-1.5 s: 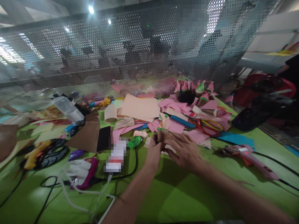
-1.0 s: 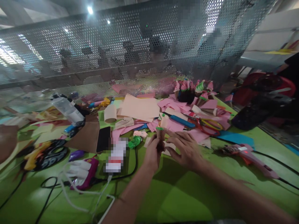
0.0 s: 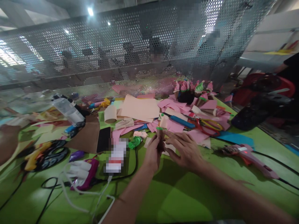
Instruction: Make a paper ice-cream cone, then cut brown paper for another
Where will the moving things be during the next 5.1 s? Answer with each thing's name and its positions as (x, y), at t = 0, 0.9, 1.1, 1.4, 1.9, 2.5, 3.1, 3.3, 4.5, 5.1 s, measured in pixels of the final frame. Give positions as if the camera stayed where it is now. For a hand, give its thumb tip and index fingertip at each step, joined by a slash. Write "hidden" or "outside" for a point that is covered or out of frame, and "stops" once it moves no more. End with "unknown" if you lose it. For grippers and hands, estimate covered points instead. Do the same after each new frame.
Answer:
left hand: (163, 137)/(161, 135) (162, 136)/(160, 136) (162, 136)/(160, 137) (162, 136)/(160, 136) (162, 136)/(160, 136) (161, 135)/(161, 136) (159, 133)/(160, 139) (159, 133)/(160, 139) (161, 132)/(162, 140) (161, 132)/(162, 141)

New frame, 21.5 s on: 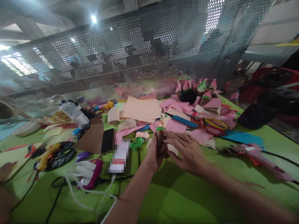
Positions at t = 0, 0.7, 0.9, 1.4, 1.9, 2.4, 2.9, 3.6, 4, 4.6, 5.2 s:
left hand: (156, 130)/(166, 139) (157, 130)/(166, 139) (158, 132)/(167, 140) (159, 132)/(165, 143) (161, 133)/(164, 143) (164, 133)/(165, 137) (167, 135)/(164, 137) stops

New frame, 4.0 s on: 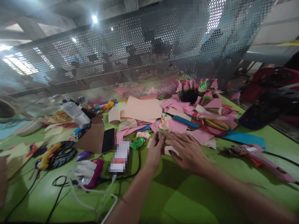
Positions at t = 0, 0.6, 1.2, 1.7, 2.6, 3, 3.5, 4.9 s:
right hand: (172, 149)/(165, 145) (171, 149)/(165, 145) (171, 149)/(165, 143) (171, 149)/(163, 143) (171, 147)/(166, 141) (172, 148)/(165, 141) (171, 148)/(165, 142) (181, 137)/(178, 134)

